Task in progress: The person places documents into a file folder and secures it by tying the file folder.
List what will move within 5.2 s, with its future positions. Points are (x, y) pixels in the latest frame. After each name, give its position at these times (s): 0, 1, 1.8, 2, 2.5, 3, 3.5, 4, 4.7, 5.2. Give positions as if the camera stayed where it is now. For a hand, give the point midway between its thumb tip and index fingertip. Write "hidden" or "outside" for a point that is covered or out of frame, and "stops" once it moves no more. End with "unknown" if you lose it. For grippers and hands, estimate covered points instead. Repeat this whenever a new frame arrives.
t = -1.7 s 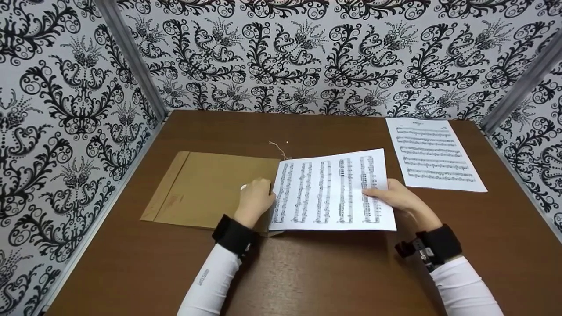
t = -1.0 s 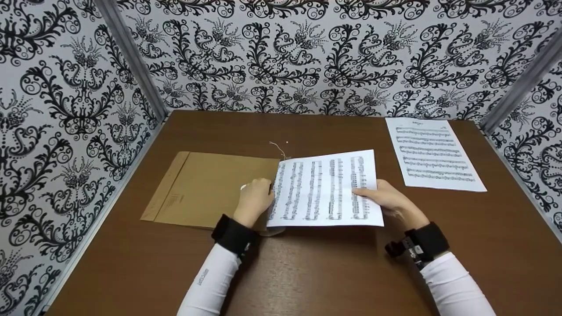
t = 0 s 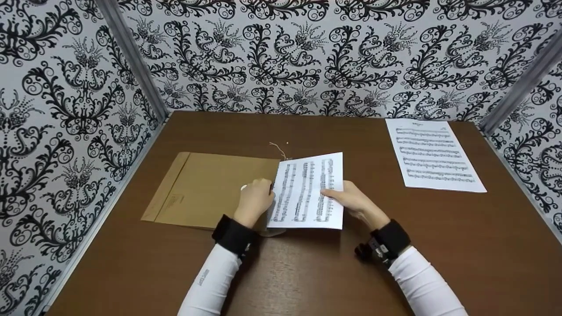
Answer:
sheet music page with dense notation: (306, 192) (295, 193) (293, 195) (293, 195) (294, 196) (287, 196) (283, 195) (281, 194) stops
right hand: (321, 190) (299, 191) (303, 190) (310, 193) (314, 201) (300, 200) (291, 197) (288, 195) (283, 199) (277, 201)

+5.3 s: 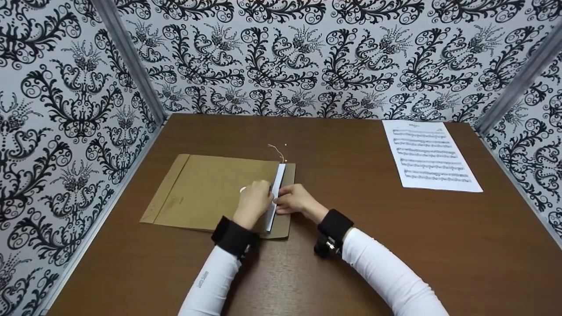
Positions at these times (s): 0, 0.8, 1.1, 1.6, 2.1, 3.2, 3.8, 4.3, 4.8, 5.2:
left hand: (270, 197) (268, 197) (268, 197) (269, 196) (271, 198) (299, 191) (333, 217) (338, 233) (335, 237) (332, 232)
right hand: (275, 203) (268, 200) (267, 200) (269, 198) (280, 197) (361, 181) (433, 176) (457, 186) (453, 188) (448, 196)

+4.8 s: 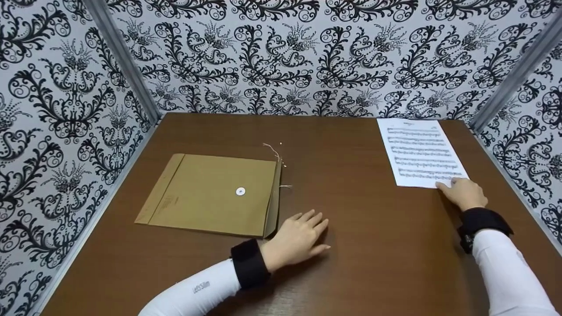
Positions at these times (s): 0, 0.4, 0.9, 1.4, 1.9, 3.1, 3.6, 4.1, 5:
sheet music page with title: (421, 153) (416, 157) (408, 162) (396, 172) (385, 180) (350, 195) (346, 197) (346, 199) (344, 203)
left hand: (330, 235) (327, 231) (323, 227) (321, 225) (320, 225) (323, 223) (321, 223) (319, 226) (317, 229)
right hand: (448, 185) (442, 193) (433, 203) (424, 215) (414, 227) (383, 246) (377, 245) (381, 211) (383, 188)

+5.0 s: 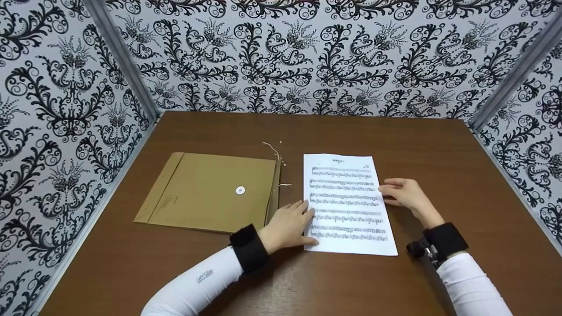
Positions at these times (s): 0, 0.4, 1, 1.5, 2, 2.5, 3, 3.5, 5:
sheet music page with title: (344, 202) (345, 201) (346, 198) (353, 195) (357, 192) (354, 191) (344, 186) (331, 191) (323, 199)
left hand: (317, 228) (317, 228) (315, 229) (312, 227) (318, 223) (314, 208) (298, 189) (289, 187) (275, 185)
right hand: (383, 187) (379, 193) (379, 192) (386, 192) (390, 191) (387, 192) (377, 193) (371, 190) (376, 182)

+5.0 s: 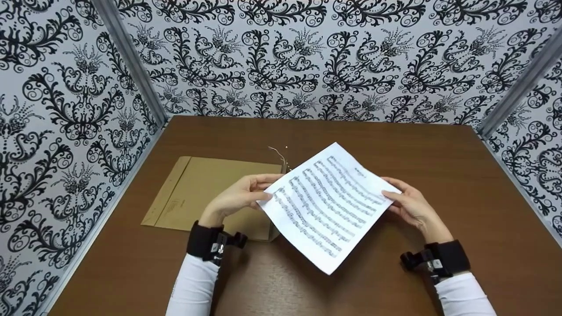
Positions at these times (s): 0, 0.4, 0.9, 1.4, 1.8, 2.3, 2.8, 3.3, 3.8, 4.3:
sheet music page with title: (328, 205) (334, 200) (348, 183) (337, 181) (325, 181) (321, 187) (325, 199) (330, 197) (334, 194) (338, 198)
left hand: (281, 190) (280, 192) (288, 195) (296, 197) (284, 183) (279, 183) (282, 191) (280, 191) (273, 196) (282, 203)
right hand: (382, 188) (391, 180) (409, 174) (400, 175) (389, 184) (382, 193) (375, 191) (375, 194) (380, 192) (383, 193)

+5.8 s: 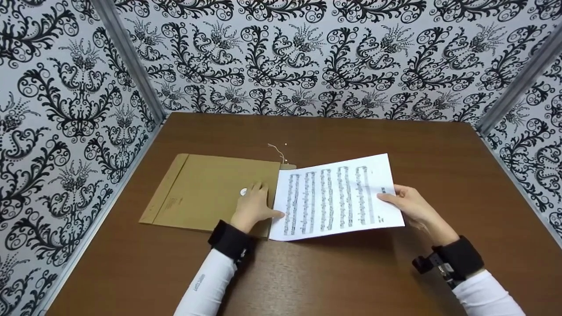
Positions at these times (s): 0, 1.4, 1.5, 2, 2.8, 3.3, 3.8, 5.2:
sheet music page with title: (335, 198) (331, 193) (331, 192) (331, 191) (330, 191) (331, 194) (325, 196) (304, 198)
right hand: (377, 195) (375, 193) (375, 193) (374, 194) (372, 196) (373, 197) (365, 200) (323, 198)

